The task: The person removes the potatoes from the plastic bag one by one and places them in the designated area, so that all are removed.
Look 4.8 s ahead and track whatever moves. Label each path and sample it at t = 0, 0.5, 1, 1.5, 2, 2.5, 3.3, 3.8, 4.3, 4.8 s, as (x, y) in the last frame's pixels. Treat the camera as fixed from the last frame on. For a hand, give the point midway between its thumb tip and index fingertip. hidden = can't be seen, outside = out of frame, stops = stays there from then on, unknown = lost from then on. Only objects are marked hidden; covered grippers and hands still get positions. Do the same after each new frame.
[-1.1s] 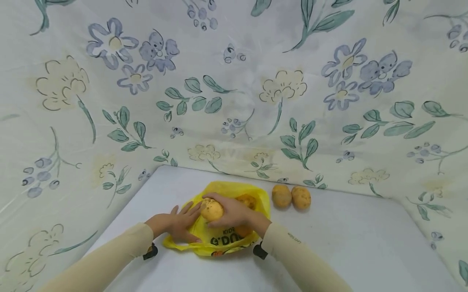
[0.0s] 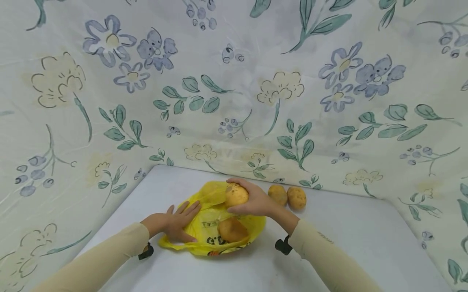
round yellow potato: (236, 195) (254, 188) (273, 183) (294, 179) (307, 180) (318, 185) (322, 193) (323, 194) (324, 196) (324, 198)
right hand: (216, 194) (233, 187) (252, 182) (273, 176) (286, 177) (297, 180) (301, 190) (303, 191) (303, 193) (304, 195)

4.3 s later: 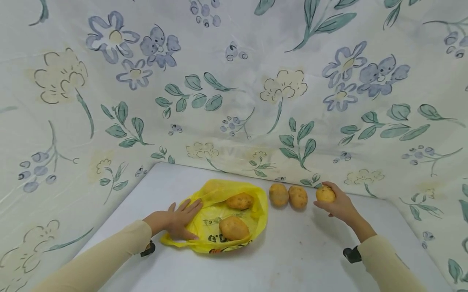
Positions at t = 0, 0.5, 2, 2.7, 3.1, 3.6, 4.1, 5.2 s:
round yellow potato: (325, 195) (325, 197) (320, 198) (317, 200) (317, 200) (318, 200) stops

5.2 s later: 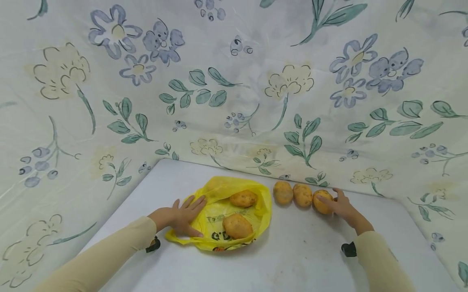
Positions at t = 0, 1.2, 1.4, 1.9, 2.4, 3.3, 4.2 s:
right hand: (314, 191) (313, 181) (307, 182) (290, 184) (280, 186) (264, 194) (245, 206)

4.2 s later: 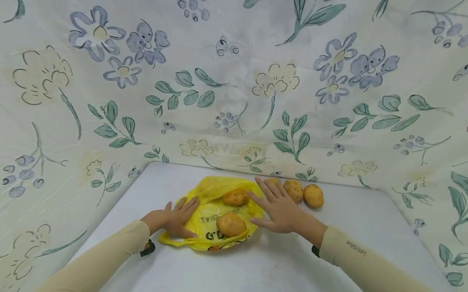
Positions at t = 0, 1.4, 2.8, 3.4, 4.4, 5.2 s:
right hand: (237, 204) (212, 219) unknown

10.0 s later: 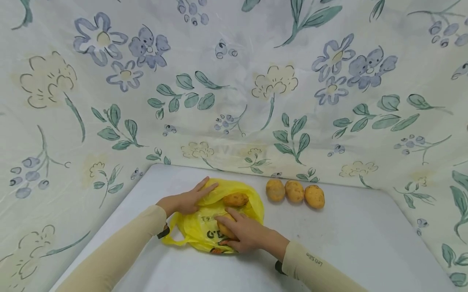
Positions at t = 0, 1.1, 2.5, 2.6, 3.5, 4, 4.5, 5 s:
large oval potato: (229, 225) (226, 229) (222, 226) (222, 226) (246, 203) (268, 195) (275, 196) (276, 204)
right hand: (207, 229) (208, 233) (202, 225) (202, 224) (225, 202) (246, 193) (254, 193) (257, 201)

